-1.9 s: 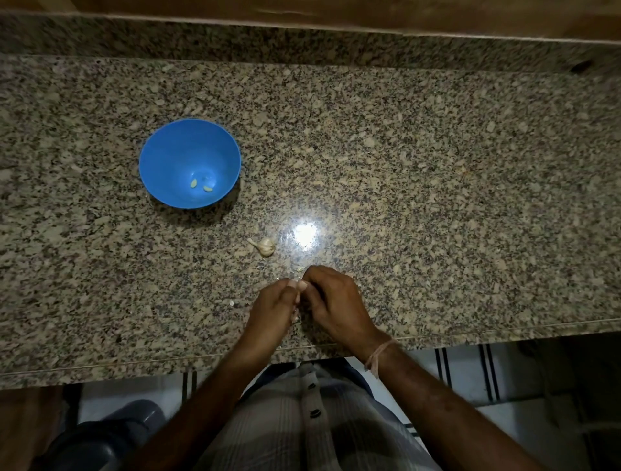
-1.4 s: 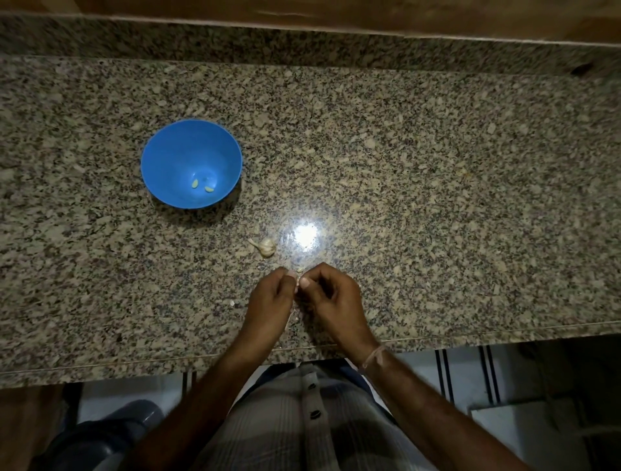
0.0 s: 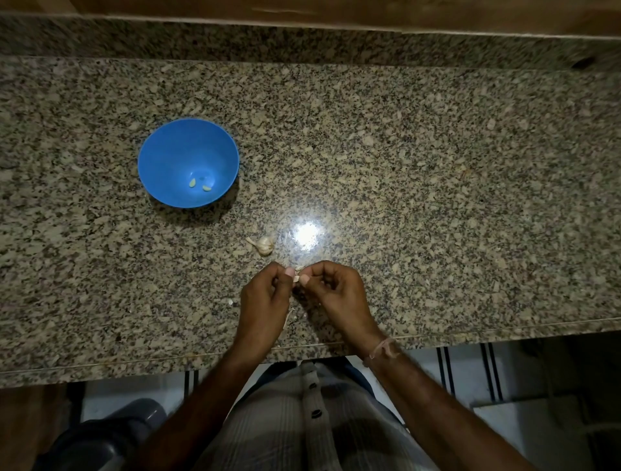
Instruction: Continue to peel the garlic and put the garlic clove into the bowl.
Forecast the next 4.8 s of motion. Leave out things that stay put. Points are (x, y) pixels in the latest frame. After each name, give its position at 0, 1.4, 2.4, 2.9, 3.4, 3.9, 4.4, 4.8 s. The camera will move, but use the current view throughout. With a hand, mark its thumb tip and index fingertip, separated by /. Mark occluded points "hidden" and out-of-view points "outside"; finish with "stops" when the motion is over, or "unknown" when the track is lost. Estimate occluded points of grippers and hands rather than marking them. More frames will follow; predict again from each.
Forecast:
left hand: (290, 268)/(289, 291) (283, 266)/(290, 289) (292, 276)/(295, 282) (290, 275)/(293, 276) (295, 277)/(298, 268) (294, 274)/(295, 274) (293, 272)/(291, 282) (296, 275)/(300, 265)

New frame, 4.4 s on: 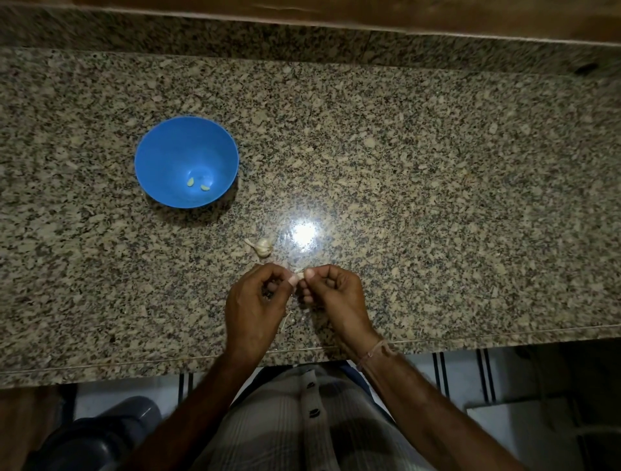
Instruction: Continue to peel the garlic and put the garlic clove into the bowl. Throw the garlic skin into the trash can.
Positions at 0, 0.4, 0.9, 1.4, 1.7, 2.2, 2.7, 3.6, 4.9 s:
small garlic clove: (300, 276) (300, 274) (259, 276) (259, 276) (259, 276) (259, 276) (259, 276) (259, 276) hidden
papery garlic skins: hidden hidden (284, 309) (284, 309) (284, 309) (281, 304) (294, 325) (257, 378) outside
left hand: (292, 275)/(290, 286) (295, 278)/(299, 269) (255, 282)/(250, 271) (290, 300)/(281, 286) (263, 301)/(269, 292) (265, 291)/(272, 285) (254, 291)/(271, 297) (216, 336)/(239, 349) (113, 453)/outside
right hand: (308, 273)/(305, 279) (308, 271)/(304, 285) (308, 288)/(300, 262) (316, 296)/(321, 294) (299, 293)/(300, 271) (297, 290)/(291, 293) (300, 293)/(293, 281) (293, 321)/(283, 294) (151, 417)/(156, 433)

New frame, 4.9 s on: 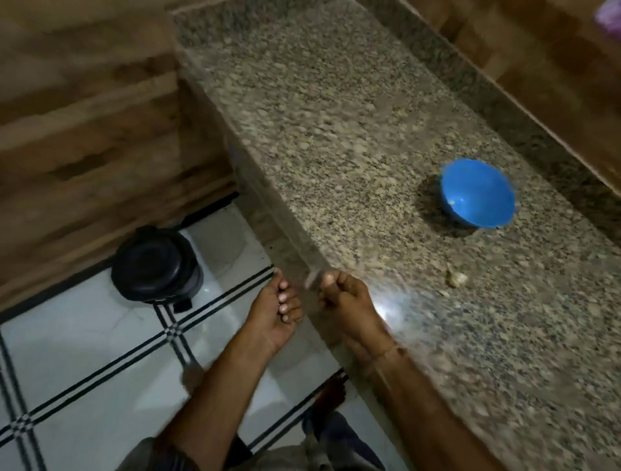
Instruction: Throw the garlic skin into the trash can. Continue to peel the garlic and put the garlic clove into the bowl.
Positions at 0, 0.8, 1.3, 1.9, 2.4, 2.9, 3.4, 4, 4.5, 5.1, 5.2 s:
small garlic clove: hidden hidden hidden hidden hidden hidden hidden (446, 239) (472, 210) stops
garlic bulb with stem: (456, 278) (456, 278) (456, 278) (456, 278) (456, 278) (456, 278) (456, 278) (456, 278) (456, 278) (516, 288) (521, 295)
left hand: (282, 270)/(285, 286) (31, 266)/(23, 275) (119, 266)/(140, 271) (115, 239)/(136, 248) (110, 230)/(110, 219) (327, 270)/(335, 249) (443, 298)/(446, 286) (475, 238)/(475, 238) (488, 269)/(494, 260) (518, 276)/(526, 283) (524, 283)/(530, 290)
right hand: (323, 278)/(320, 289) (89, 261)/(81, 260) (161, 266)/(162, 270) (123, 244)/(126, 245) (124, 231)/(130, 226) (351, 291)/(353, 275) (485, 313)/(489, 304) (471, 293)/(482, 281) (485, 293)/(487, 283) (526, 300)/(540, 287) (532, 305)/(549, 293)

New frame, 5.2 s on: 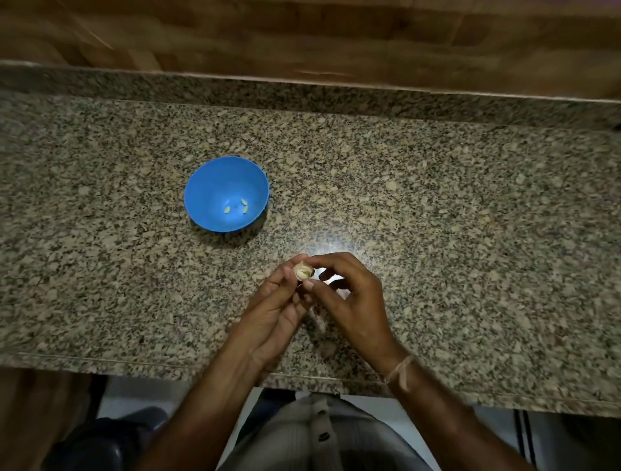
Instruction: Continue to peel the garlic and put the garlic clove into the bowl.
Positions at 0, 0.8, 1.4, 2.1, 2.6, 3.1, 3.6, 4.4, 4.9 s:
garlic bulb with stem: (304, 271) (318, 296) (315, 286) (281, 274) stops
left hand: (291, 267)/(308, 256) (318, 294)/(319, 280) (309, 280)/(316, 275) (307, 312)/(299, 301) (308, 312)/(301, 301) (307, 312)/(310, 319) (315, 310)/(320, 328) (321, 309)/(325, 322) (323, 310)/(322, 324)
right hand: (309, 280)/(310, 260) (323, 298)/(318, 289) (321, 278)/(318, 282) (325, 313)/(321, 315) (321, 306)/(321, 310) (315, 315)/(314, 319) (322, 308)/(329, 322) (326, 302)/(333, 321) (326, 303)/(333, 320)

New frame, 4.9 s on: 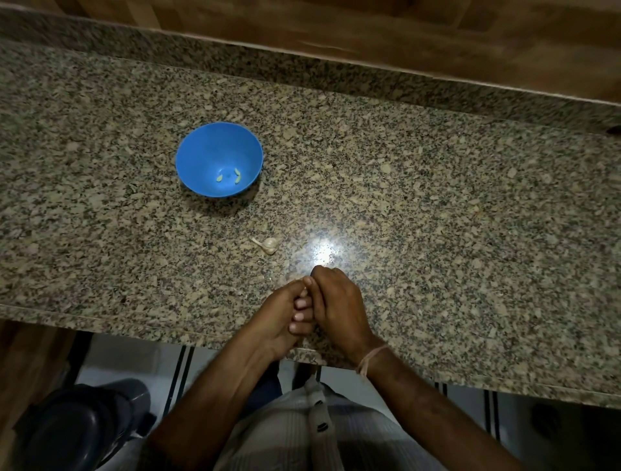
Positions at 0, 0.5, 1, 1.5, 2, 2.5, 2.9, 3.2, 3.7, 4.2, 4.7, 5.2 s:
small garlic clove: (307, 286) (300, 284) (294, 283) (275, 281) (279, 275) (284, 278) (283, 277) (283, 277) (278, 283) (279, 279) (275, 275) (277, 270)
left hand: (307, 282)/(305, 293) (295, 291)/(300, 303) (285, 279)/(287, 295) (269, 265)/(272, 289) (276, 272)/(271, 284) (279, 278)/(281, 274) (274, 271)/(275, 282) (282, 274)/(282, 276) (275, 279)/(277, 293) (274, 272)/(273, 283) (271, 266)/(275, 284) (273, 261)/(272, 282)
right hand: (311, 274)/(316, 291) (303, 279)/(311, 297) (298, 275)/(298, 297) (286, 276)/(283, 280) (283, 272)/(280, 276) (289, 277)/(287, 278) (289, 278)/(287, 276) (286, 276)/(287, 278) (285, 278)/(285, 283) (282, 276)/(279, 282) (281, 270)/(280, 281) (282, 264)/(282, 280)

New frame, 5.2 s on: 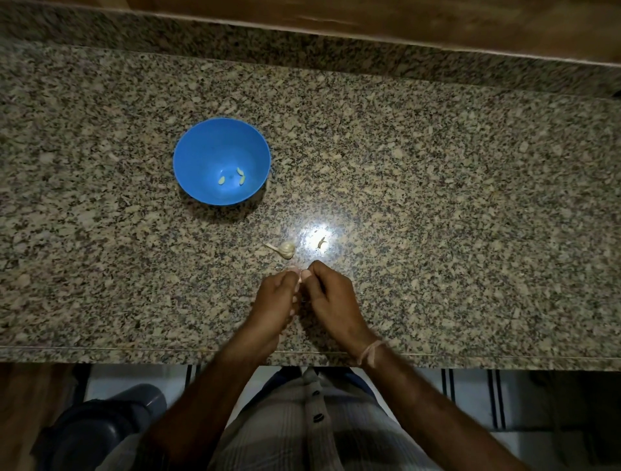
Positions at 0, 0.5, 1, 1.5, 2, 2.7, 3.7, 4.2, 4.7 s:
left hand: (294, 268)/(298, 291) (294, 267)/(294, 292) (297, 265)/(296, 295) (291, 273)/(292, 288) (291, 282)/(296, 286) (293, 278)/(300, 288) (298, 279)/(305, 286) (301, 283)/(306, 288) (296, 287)/(303, 291)
right hand: (305, 270)/(309, 288) (302, 273)/(311, 294) (305, 277)/(305, 290) (305, 286)/(303, 281) (302, 286)/(302, 283) (303, 287)/(302, 282) (309, 280)/(309, 286) (309, 286)/(308, 282) (311, 287)/(305, 284)

